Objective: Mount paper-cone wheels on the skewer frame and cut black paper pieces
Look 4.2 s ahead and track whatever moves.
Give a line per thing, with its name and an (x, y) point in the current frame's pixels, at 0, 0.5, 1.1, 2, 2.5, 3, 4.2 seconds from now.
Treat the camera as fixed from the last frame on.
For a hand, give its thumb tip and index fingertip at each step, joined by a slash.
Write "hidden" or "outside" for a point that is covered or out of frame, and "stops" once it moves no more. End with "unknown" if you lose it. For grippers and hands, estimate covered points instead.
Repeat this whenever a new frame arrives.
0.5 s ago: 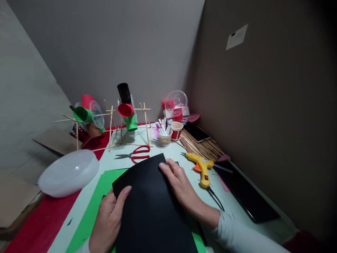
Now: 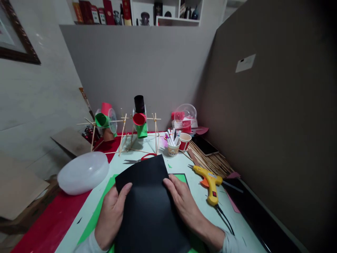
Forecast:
black paper sheet: (150, 206) (144, 203) (138, 197) (139, 187) (144, 185) (156, 193) (134, 179)
left hand: (136, 183)/(131, 194) (125, 175)/(124, 181) (117, 170)/(117, 173) (136, 181)/(129, 170) (137, 181)/(136, 176) (138, 199)/(142, 193) (137, 180)/(133, 171)
right hand: (167, 178)/(164, 184) (162, 180)/(167, 191) (162, 183)/(168, 195) (166, 178)/(170, 189) (168, 181)/(163, 183) (176, 176)/(173, 169) (161, 176)/(165, 187)

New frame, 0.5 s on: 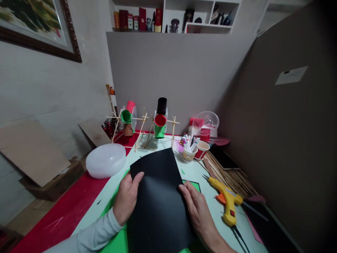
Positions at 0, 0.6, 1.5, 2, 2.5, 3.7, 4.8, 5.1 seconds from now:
black paper sheet: (159, 202) (153, 194) (154, 185) (159, 185) (170, 196) (151, 176) (149, 238) (151, 249)
left hand: (145, 170)/(142, 176) (138, 164)/(136, 167) (153, 178)/(145, 167) (154, 179)/(151, 174) (155, 196)/(156, 192) (153, 178)/(148, 168) (121, 168)/(121, 162) (158, 230)/(170, 212)
right hand: (179, 184)/(182, 196) (178, 187)/(182, 200) (182, 182)/(185, 195) (184, 186)/(177, 187) (192, 184)/(188, 176) (176, 180)/(180, 192) (175, 206)/(182, 213) (172, 208)/(174, 211)

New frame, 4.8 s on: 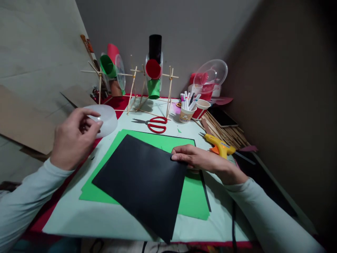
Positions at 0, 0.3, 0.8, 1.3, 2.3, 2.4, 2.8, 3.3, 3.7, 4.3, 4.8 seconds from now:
black paper sheet: (145, 181) (147, 189) (146, 189) (147, 190) (146, 184) (145, 184) (145, 183) (145, 182) (147, 179) (145, 178) (137, 181)
left hand: (106, 124)/(106, 118) (154, 176)/(165, 162) (153, 178)/(163, 166) (151, 181)/(165, 161) (134, 167)/(145, 149) (133, 167)/(143, 149) (131, 167)/(142, 148) (129, 168)/(140, 150) (129, 166)/(140, 149) (133, 164)/(141, 151) (142, 165)/(149, 149)
right hand: (169, 156)/(177, 162) (167, 159)/(169, 162) (157, 187)/(157, 162) (159, 188)/(161, 163) (168, 192)/(169, 165) (169, 191)/(169, 165) (171, 191)/(172, 165) (173, 192)/(174, 165) (176, 193)/(177, 166) (175, 186)/(173, 164) (153, 173)/(149, 155)

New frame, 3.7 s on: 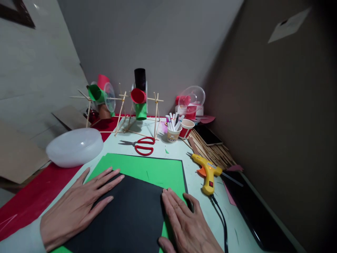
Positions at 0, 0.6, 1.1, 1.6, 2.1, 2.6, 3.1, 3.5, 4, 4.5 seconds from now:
black paper sheet: (126, 216) (125, 214) (116, 219) (119, 217) (122, 221) (122, 224) (123, 222) (141, 198) (136, 231) (127, 180)
left hand: (108, 198)/(123, 177) (113, 197)/(123, 179) (122, 198)/(131, 177) (131, 215)/(139, 179) (115, 199)/(125, 174) (107, 194)/(119, 173) (106, 193)/(116, 171) (86, 178)/(98, 156) (106, 217)/(122, 195) unknown
right hand: (159, 233)/(161, 195) (159, 222)/(157, 193) (136, 206)/(132, 183) (146, 197)/(132, 184) (158, 214)/(154, 193) (162, 225)/(155, 195) (153, 203)/(151, 175) (171, 170)/(169, 173) outside (202, 185)/(190, 172)

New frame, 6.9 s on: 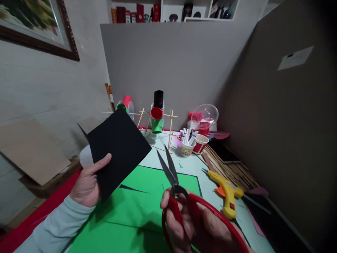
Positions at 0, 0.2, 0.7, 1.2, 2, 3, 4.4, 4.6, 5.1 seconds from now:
black paper sheet: (117, 148) (119, 149) (122, 149) (120, 146) (121, 148) (124, 149) (125, 153) (125, 153) (130, 160)
red-handled scissors: (182, 200) (185, 200) (183, 202) (178, 205) (176, 204) (191, 207) (190, 207) (189, 205) (192, 207)
left hand: (113, 157)/(117, 149) (114, 156)/(118, 149) (114, 159)/(118, 150) (113, 157)/(119, 149) (112, 156)/(117, 148) (124, 161)/(125, 150) (129, 166)/(127, 155) (129, 166)/(128, 155) (132, 170)/(130, 156)
right hand: (201, 203)/(164, 205) (210, 207)/(165, 217) (198, 198)/(164, 214) (193, 202)/(162, 222) (191, 203)/(161, 218) (192, 195)/(169, 212) (187, 192)/(174, 203) (186, 192)/(173, 200) (188, 190)/(175, 200)

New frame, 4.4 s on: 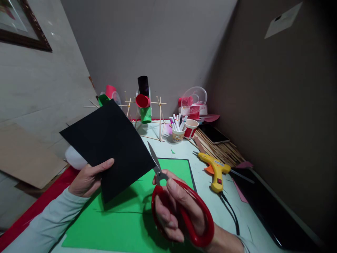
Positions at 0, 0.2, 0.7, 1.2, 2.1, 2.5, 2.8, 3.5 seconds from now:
black paper sheet: (110, 145) (110, 146) (117, 152) (121, 158) (123, 159) (123, 160) (124, 161) (127, 186)
red-handled scissors: (167, 187) (167, 186) (170, 186) (171, 186) (173, 186) (172, 184) (174, 182) (169, 175)
left hand: (115, 158)/(114, 147) (115, 158)/(114, 148) (119, 162)/(117, 148) (124, 164)/(122, 150) (125, 167)/(125, 154) (125, 167)/(125, 154) (126, 169)/(127, 158) (121, 181)/(131, 171)
right hand: (168, 174)/(159, 186) (168, 174)/(158, 184) (170, 172)/(161, 183) (173, 170)/(154, 174) (171, 168)/(157, 168) (174, 168)/(160, 171) (172, 163)/(175, 197) (172, 175)/(158, 161)

